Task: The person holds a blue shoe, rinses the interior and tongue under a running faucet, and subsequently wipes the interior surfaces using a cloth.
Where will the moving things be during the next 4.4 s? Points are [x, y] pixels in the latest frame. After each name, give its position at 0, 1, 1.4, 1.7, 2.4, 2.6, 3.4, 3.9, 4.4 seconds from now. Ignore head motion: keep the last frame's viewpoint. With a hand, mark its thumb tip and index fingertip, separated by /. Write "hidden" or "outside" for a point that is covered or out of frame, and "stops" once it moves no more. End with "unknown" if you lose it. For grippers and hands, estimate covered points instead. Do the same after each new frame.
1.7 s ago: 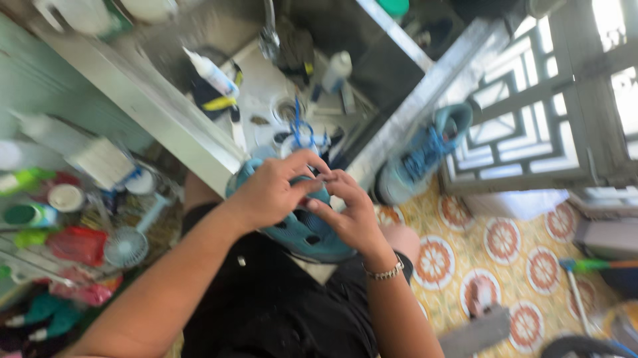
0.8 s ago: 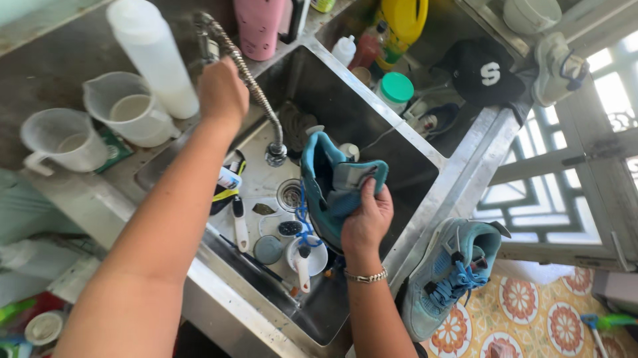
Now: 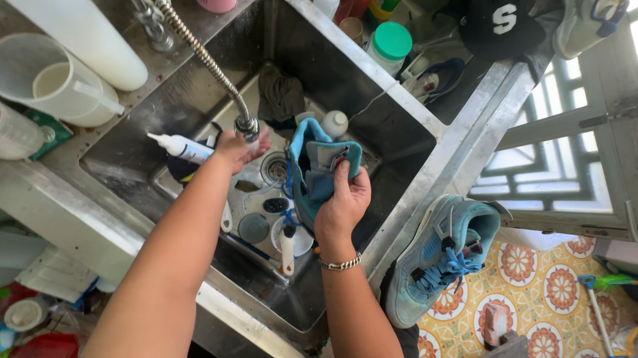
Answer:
blue sneaker without laces: [317, 174] [378, 177] [438, 193] [442, 194] [388, 187] [355, 176] [308, 172] [306, 155] [318, 162]
flexible chrome faucet with spray head: [247, 128] [247, 128] [247, 128] [247, 128] [309, 119] [320, 117] [321, 103] [326, 103] [326, 107]
left hand: [265, 137]/[263, 136] [437, 278]/[434, 276] [505, 300]/[509, 297] [542, 298]/[549, 293] [386, 122]/[390, 114] [324, 124]/[314, 106] [302, 125]/[305, 94] [306, 124]/[311, 94] [305, 122]/[313, 95]
right hand: [346, 162]/[341, 164] [399, 159]/[395, 165] [468, 177]/[462, 178] [471, 174]/[465, 177] [406, 165]/[399, 167] [375, 159]/[372, 156] [331, 151]/[324, 146] [327, 155]/[330, 133] [348, 148]/[347, 141]

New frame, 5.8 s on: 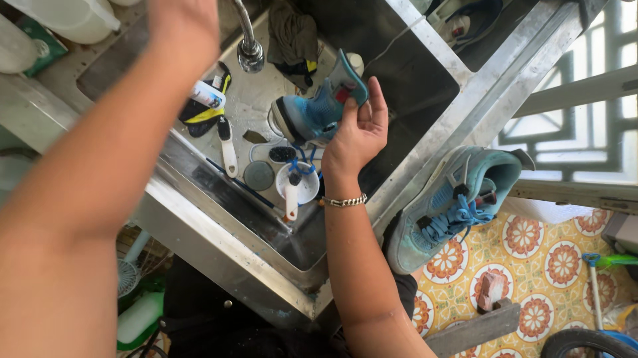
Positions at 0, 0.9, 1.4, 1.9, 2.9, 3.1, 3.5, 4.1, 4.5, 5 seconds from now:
blue sneaker without laces: [319, 107] [309, 125] [289, 286] [282, 317] [290, 336] [289, 331] [289, 338] [288, 352] outside outside
left hand: [218, 50]/[205, 22] [264, 179]/[283, 169] [294, 306]/[275, 268] [266, 301]/[277, 283] [260, 322]/[271, 311] [252, 320]/[267, 305] [244, 332]/[263, 314] [243, 348]/[259, 332] outside outside
right hand: [351, 98]/[372, 80] [343, 105]/[365, 89] [339, 231]/[345, 210] [312, 315]/[316, 264] [331, 342]/[335, 303] [336, 349]/[339, 310] outside outside outside/[335, 355] outside/[325, 355]

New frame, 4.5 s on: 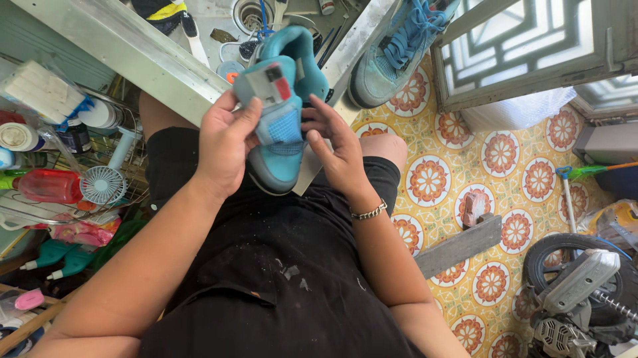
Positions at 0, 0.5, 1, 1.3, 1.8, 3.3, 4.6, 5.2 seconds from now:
blue sneaker without laces: [279, 111] [288, 102] [278, 99] [280, 99] [281, 100] [281, 102] [281, 98] [277, 101]
left hand: [255, 100]/[265, 84] [287, 120]/[286, 86] [289, 98]/[289, 103] [299, 96]/[293, 99] [309, 107]/[293, 118] [316, 122]/[304, 130] [313, 105]/[309, 110] [312, 100]/[298, 122]
right hand: [310, 134]/[312, 101] [302, 121]/[304, 107] [301, 108]/[307, 87] [311, 103]/[308, 94] [315, 110]/[314, 102] [312, 122]/[314, 119] [325, 114]/[325, 103] [317, 119]/[311, 119]

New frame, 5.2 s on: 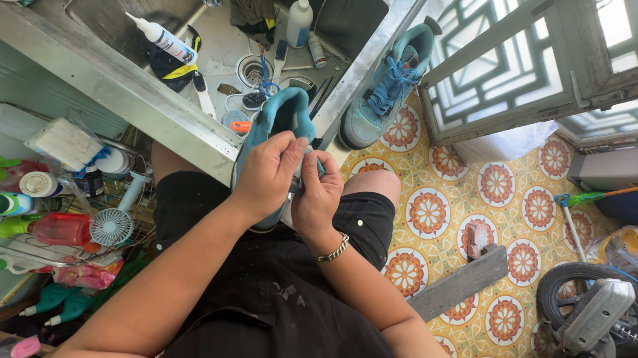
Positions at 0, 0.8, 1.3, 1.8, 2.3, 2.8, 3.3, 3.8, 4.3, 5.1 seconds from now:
left hand: [303, 142]/[291, 161] [302, 146]/[292, 166] [297, 157]/[293, 160] [298, 150]/[292, 166] [302, 152]/[295, 172] [295, 156]/[295, 163] [299, 156]/[298, 163] [299, 147]/[294, 170] [308, 151]/[294, 165] [301, 150]/[301, 166]

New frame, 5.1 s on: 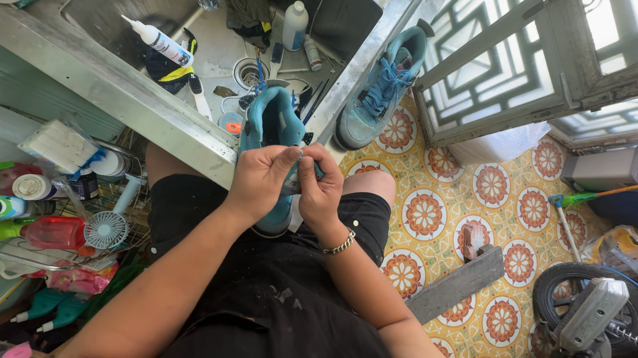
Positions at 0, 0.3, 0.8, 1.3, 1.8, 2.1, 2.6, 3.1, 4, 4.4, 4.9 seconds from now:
left hand: [297, 151]/[297, 168] [298, 171]/[294, 180] [305, 164]/[295, 178] [298, 156]/[290, 167] [296, 159]/[294, 166] [298, 154]/[298, 165] [298, 158]/[309, 161] [293, 142]/[295, 175] [291, 158]/[282, 151] [286, 147]/[290, 141] [289, 164]/[296, 142]

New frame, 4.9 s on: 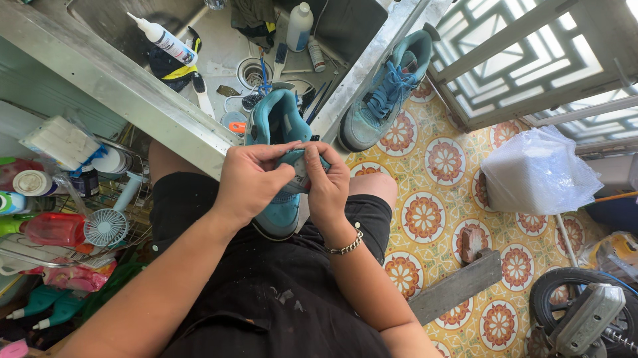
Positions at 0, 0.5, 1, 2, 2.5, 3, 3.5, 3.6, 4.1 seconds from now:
left hand: [294, 165]/[301, 144] [293, 167]/[299, 146] [282, 163]/[283, 131] [281, 159]/[286, 147] [304, 156]/[293, 149] [304, 159]/[303, 154] stops
right hand: [311, 150]/[301, 151] [312, 147]/[299, 147] [323, 141]/[315, 121] [310, 151]/[305, 135] [315, 154]/[314, 144] [311, 156]/[309, 149] stops

